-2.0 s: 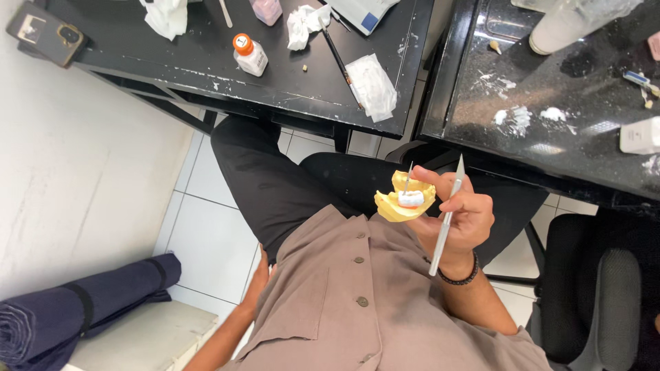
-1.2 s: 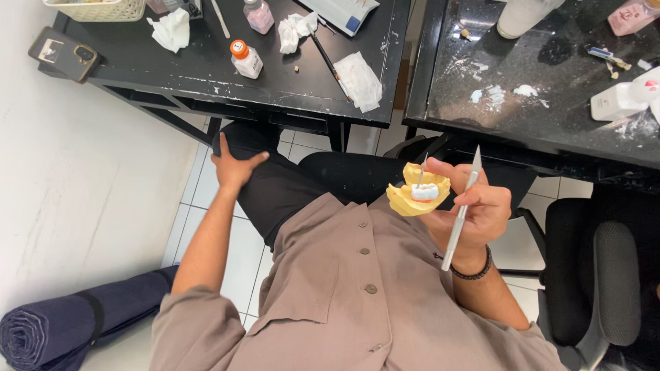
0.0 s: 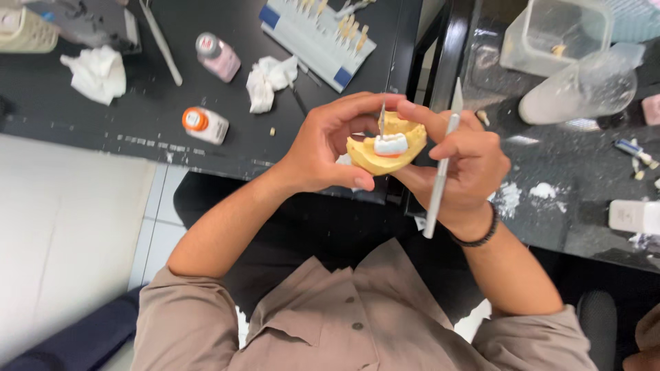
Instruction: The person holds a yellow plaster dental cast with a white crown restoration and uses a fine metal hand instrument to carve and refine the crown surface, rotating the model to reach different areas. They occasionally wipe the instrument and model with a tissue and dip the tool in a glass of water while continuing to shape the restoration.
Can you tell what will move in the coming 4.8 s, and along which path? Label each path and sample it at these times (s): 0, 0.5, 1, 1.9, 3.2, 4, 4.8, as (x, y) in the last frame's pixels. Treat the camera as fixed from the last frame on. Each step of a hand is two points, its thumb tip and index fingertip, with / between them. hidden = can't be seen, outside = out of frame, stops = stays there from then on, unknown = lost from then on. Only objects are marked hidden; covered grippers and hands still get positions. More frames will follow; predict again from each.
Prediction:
yellow dental cast with white crown: (388, 147) (525, 17) (506, 27) (521, 25) (535, 11) (541, 17) outside
silver metal carving knife: (442, 165) (607, 62) (584, 121) (571, 148) (577, 149) (576, 152) (557, 151)
left hand: (374, 193)/(396, 103) (499, 74)/outside (490, 80)/outside (503, 92)/outside (503, 90)/outside (501, 94)/outside (491, 78)/outside
right hand: (379, 154)/(442, 146) (507, 62)/(616, 37) (566, 94)/(583, 77) (541, 102)/(588, 91) (551, 105)/(588, 96) (552, 112)/(590, 100) (519, 102)/(564, 91)

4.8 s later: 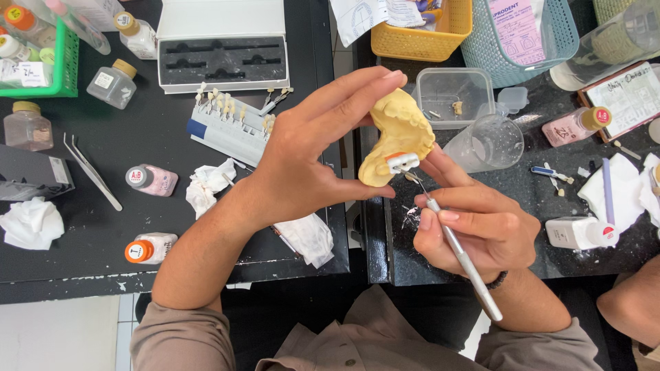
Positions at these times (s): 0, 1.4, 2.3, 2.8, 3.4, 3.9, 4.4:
yellow dental cast with white crown: (398, 139) (398, 152) (405, 168) (401, 173) (393, 176) (390, 175) (387, 171)
silver metal carving knife: (460, 253) (463, 257) (465, 264) (467, 264) (462, 256) (460, 255) (457, 255)
left hand: (392, 194)/(397, 82) (391, 203)/(406, 91) (404, 188)/(424, 134) (397, 231)/(404, 110) (391, 227)/(397, 132) (390, 225)/(393, 133) (387, 222)/(389, 129)
right hand: (421, 207)/(449, 203) (429, 216)/(456, 214) (437, 227)/(466, 226) (437, 231)/(467, 228) (431, 221)/(459, 216) (429, 221)/(455, 216) (424, 217)/(452, 213)

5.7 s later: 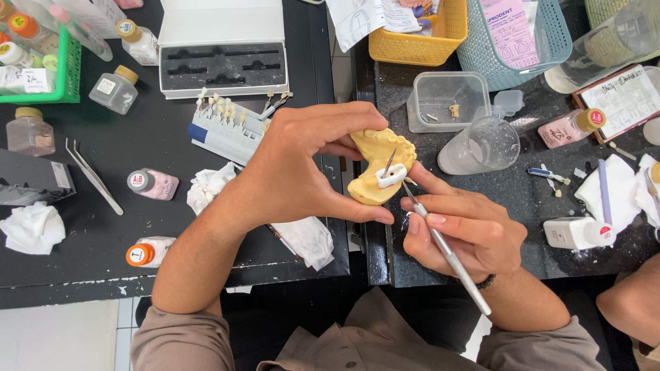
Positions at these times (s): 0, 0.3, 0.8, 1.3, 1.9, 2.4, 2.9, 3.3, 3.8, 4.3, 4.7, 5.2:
yellow dental cast with white crown: (383, 168) (383, 167) (383, 167) (387, 177) (383, 180) (381, 182) (374, 186) (374, 185) (381, 179) (383, 162) (354, 119) (212, 140)
silver metal carving knife: (447, 250) (446, 250) (444, 252) (452, 256) (454, 255) (452, 257) (446, 262) (447, 260) (449, 256) (451, 253) (449, 245) (326, 225)
left hand: (384, 216)/(388, 124) (384, 216)/(385, 123) (383, 216)/(385, 123) (385, 222)/(392, 134) (378, 219)/(392, 149) (376, 222)/(390, 153) (364, 218)/(394, 157) (366, 220)/(396, 155) (378, 222)/(391, 143) (375, 198)/(390, 115) (365, 171)/(339, 53) (258, 210)/(113, 48)
right hand: (412, 209)/(439, 206) (410, 208)/(436, 206) (407, 208)/(436, 207) (416, 220)/(448, 219) (420, 222)/(450, 221) (419, 226)/(448, 222) (410, 232)/(442, 228) (409, 231)/(441, 228) (418, 221)/(447, 219) (418, 218)/(445, 214) (438, 205)/(465, 200) (382, 160)/(372, 147)

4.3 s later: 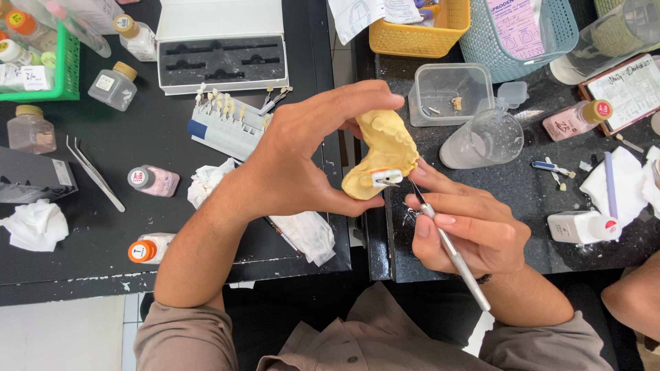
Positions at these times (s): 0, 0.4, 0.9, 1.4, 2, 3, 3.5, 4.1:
yellow dental cast with white crown: (383, 156) (352, 111) (204, 134) (160, 209) (259, 196) (245, 219) (264, 205) (244, 220)
silver metal carving knife: (451, 248) (468, 239) (400, 190) (406, 158) (413, 116) stops
black-handled fine brush: (280, 232) (280, 232) hidden hidden hidden (565, 123) (554, 185) (550, 147)
left hand: (376, 193)/(389, 107) (365, 165)/(336, 43) (254, 205)/(99, 39) (217, 277)/(54, 121) (241, 226)/(147, 119) (271, 293)/(174, 184) (277, 284)/(195, 167) (263, 292)/(168, 172)
right hand: (420, 212)/(446, 208) (440, 199)/(467, 193) (383, 154)/(372, 140) (351, 114)/(340, 90) (320, 137)/(317, 120) outside/(624, 99) (577, 175)/(568, 168) (621, 147)/(593, 138)

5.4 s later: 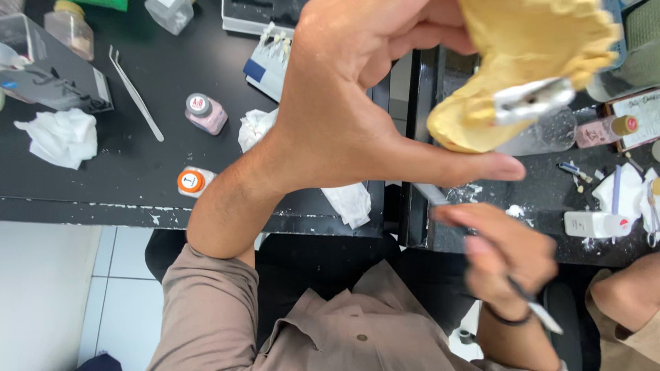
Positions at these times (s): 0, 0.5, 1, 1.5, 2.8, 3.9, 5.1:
yellow dental cast with white crown: (521, 72) (529, 73) (520, 75) (548, 51) (565, 78) (556, 75) (474, 34)
black-handled fine brush: (510, 280) outside outside outside outside outside outside
left hand: (487, 168)/(478, 4) (511, 146)/outside (505, 140)/outside (525, 125)/outside (544, 98)/(623, 26) (526, 131)/outside (491, 114)/outside
right hand: (477, 238)/(463, 218) outside (606, 193)/outside (613, 154)/(653, 126) (572, 179)/(621, 143) (633, 164)/outside outside

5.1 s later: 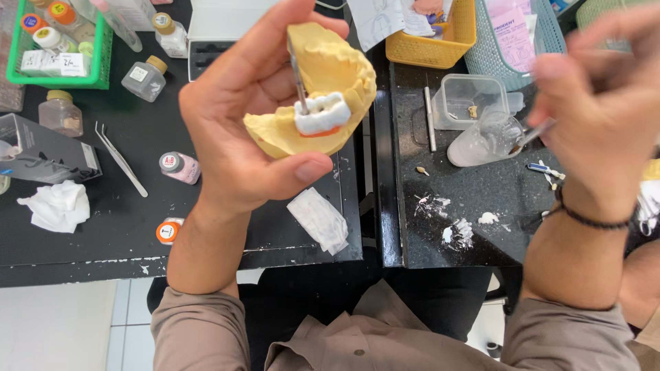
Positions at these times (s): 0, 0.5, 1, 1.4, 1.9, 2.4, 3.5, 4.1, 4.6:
yellow dental cast with white crown: (315, 95) (243, 162) (245, 173) (262, 181) (306, 158) hidden (303, 347) outside (251, 354)
black-handled fine brush: (552, 124) hidden hidden hidden hidden hidden (416, 133) stops
left hand: (326, 161)/(298, 3) (255, 266)/(190, 34) (260, 280)/(184, 66) (274, 278)/(207, 86) (337, 262)/(275, 80) (302, 229)/(222, 55) outside/(285, 285) outside/(250, 333) outside/(238, 314)
right hand: (546, 54)/(571, 52) (345, 99)/(344, 72) (356, 125)/(345, 78) (363, 143)/(351, 91) (318, 214)/(314, 190) (240, 173)/(253, 165) (348, 314)/(338, 281) (304, 303)/(320, 266) (307, 259)/(326, 258)

